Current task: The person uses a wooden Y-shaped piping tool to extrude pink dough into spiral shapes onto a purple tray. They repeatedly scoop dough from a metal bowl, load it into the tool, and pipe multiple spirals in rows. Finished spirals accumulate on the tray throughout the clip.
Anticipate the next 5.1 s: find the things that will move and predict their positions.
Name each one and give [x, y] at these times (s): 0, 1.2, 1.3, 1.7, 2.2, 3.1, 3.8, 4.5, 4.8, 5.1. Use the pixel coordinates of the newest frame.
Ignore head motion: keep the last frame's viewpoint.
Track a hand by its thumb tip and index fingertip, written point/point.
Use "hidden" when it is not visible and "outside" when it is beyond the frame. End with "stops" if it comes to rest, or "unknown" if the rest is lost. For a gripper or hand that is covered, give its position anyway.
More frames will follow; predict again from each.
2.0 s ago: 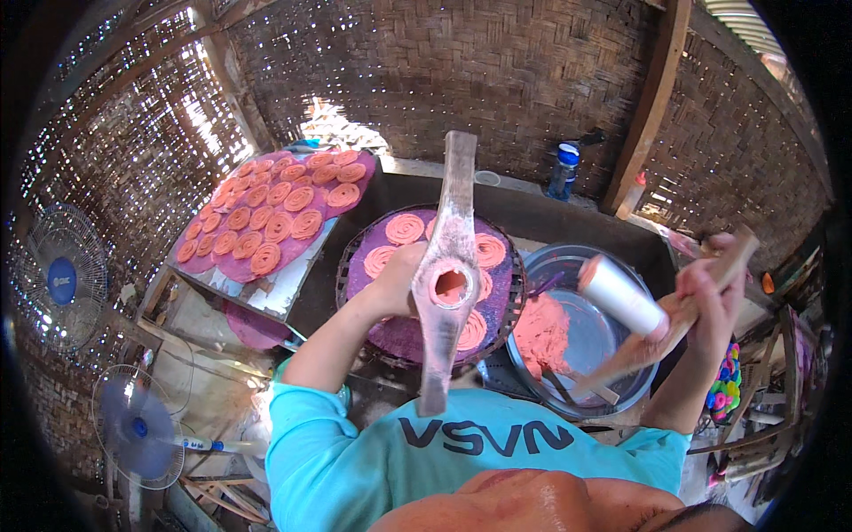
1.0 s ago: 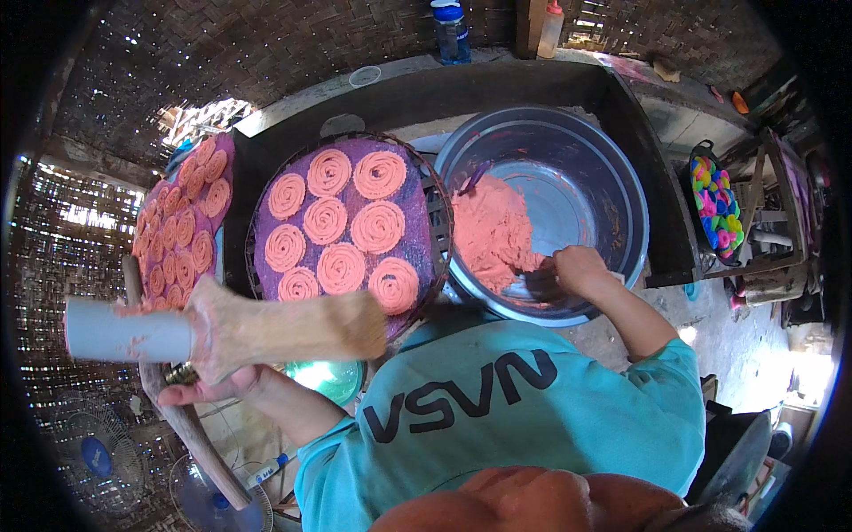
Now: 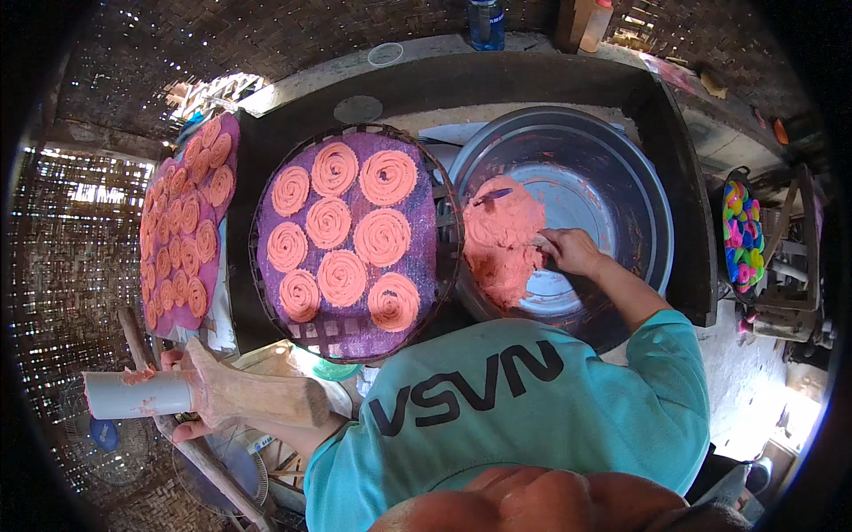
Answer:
wooden-handled dough press barrel with orange tube: [173, 426] [442, 307] [457, 311] [482, 263] [456, 217] [472, 236] [508, 154] [451, 132] [448, 139] [264, 224]
wooden-handled white plunger: [202, 392] [404, 374] [427, 370] [466, 328] [470, 282] [504, 295] [563, 205] [526, 222] [514, 245] [401, 287]
wooden-handled spatula: [538, 242] [613, 298] [642, 308] [556, 392] [679, 309] [565, 371] [636, 169] [590, 219] [614, 172] [635, 206]
lump of pink dough: [509, 237] [532, 285] [543, 302] [479, 314] [482, 282] [472, 298] [540, 122] [509, 157] [553, 117] [586, 180]
left hand: [184, 447]/[139, 385] [466, 333]/[459, 264] [472, 333]/[464, 273] [491, 279]/[487, 219] [465, 226]/[447, 170] [484, 250]/[471, 185] [446, 120]/[467, 94] [417, 105]/[454, 96] [452, 134]/[468, 109] [304, 231]/[292, 178]
right hand: [544, 248]/[540, 238] [638, 353]/[625, 290] [664, 346]/[666, 278] [539, 385]/[526, 386] [703, 365]/[745, 359] [587, 373]/[572, 402] [654, 220]/[678, 220] [603, 250]/[632, 248] [633, 206]/[652, 193] [648, 245]/[665, 237]

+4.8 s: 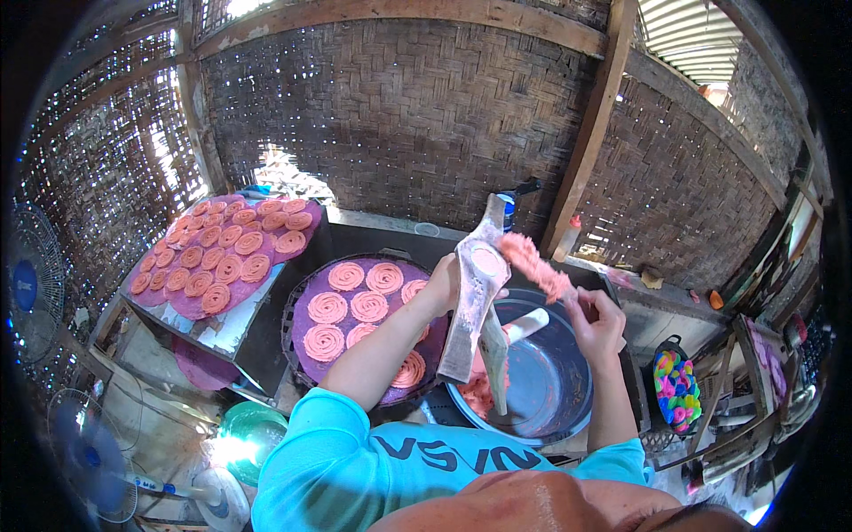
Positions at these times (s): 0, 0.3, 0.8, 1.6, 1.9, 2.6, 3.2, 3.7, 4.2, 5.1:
wooden-handled dough press barrel with orange tube: [479, 269] [383, 256] [302, 264] [358, 305] [386, 328] [404, 347] [447, 327] [425, 320] [389, 326] [403, 346]
wooden-handled white plunger: [499, 338] [443, 324] [413, 328] [440, 299] [422, 330] [470, 305] [483, 282] [460, 282] [425, 293] [458, 311]
wooden-handled spatula: [559, 289] [572, 322] [556, 348] [526, 390] [526, 390] [526, 390] [526, 390] [526, 390] [526, 390] hidden
lump of pink dough: [532, 265] [544, 306] hidden hidden hidden hidden hidden hidden hidden hidden
left hand: [484, 265]/[493, 257] [414, 266]/[411, 244] [320, 285]/[339, 272] [384, 341]/[375, 306] [407, 374]/[406, 327] [365, 301]/[395, 215] [410, 247]/[411, 179] [356, 228]/[392, 204] [310, 227]/[338, 208] [340, 354]/[364, 360]
right hand: [569, 302]/[578, 295] [580, 336]/[591, 334] [479, 363]/[463, 349] [430, 364]/[449, 260] [428, 392]/[420, 336] [534, 373]/[444, 364] [568, 324]/[484, 343] [527, 310]/[473, 322] [526, 316]/[457, 325] [492, 354]/[429, 344]

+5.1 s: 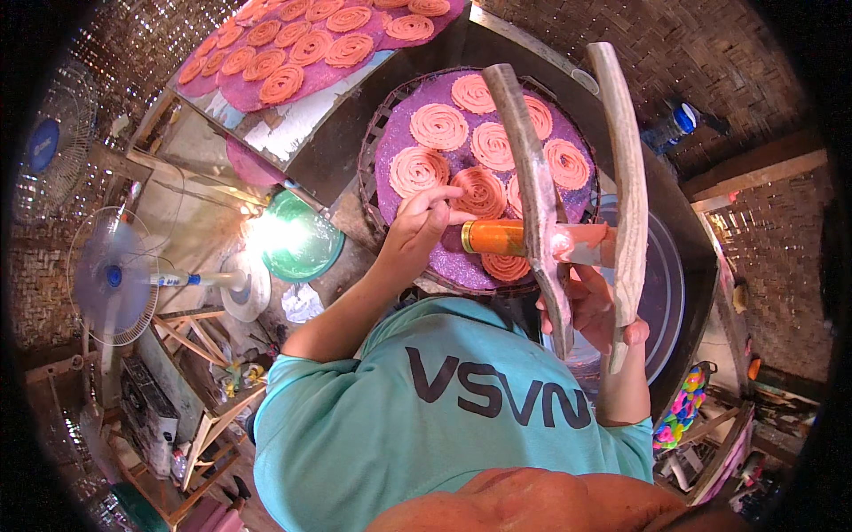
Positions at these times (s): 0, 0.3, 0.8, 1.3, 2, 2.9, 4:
wooden-handled dough press barrel with orange tube: [532, 238] [523, 243] [550, 238] [583, 251] [594, 253] [621, 257] [620, 257]
wooden-handled white plunger: [624, 242] [605, 252] [624, 260] [650, 278] [662, 284] [683, 295] [677, 294]
left hand: [442, 207]/[468, 221] [436, 223]/[462, 230] [458, 279]/[474, 270] [481, 306]/[495, 277] [474, 314]/[497, 266] [474, 228]/[493, 225] [488, 230]/[509, 225]
right hand: [633, 336]/[561, 248] [617, 350]/[554, 259] [625, 357]/[571, 260] [642, 365]/[589, 272] [647, 368]/[603, 275] [657, 370]/[628, 277] [654, 373]/[621, 278]

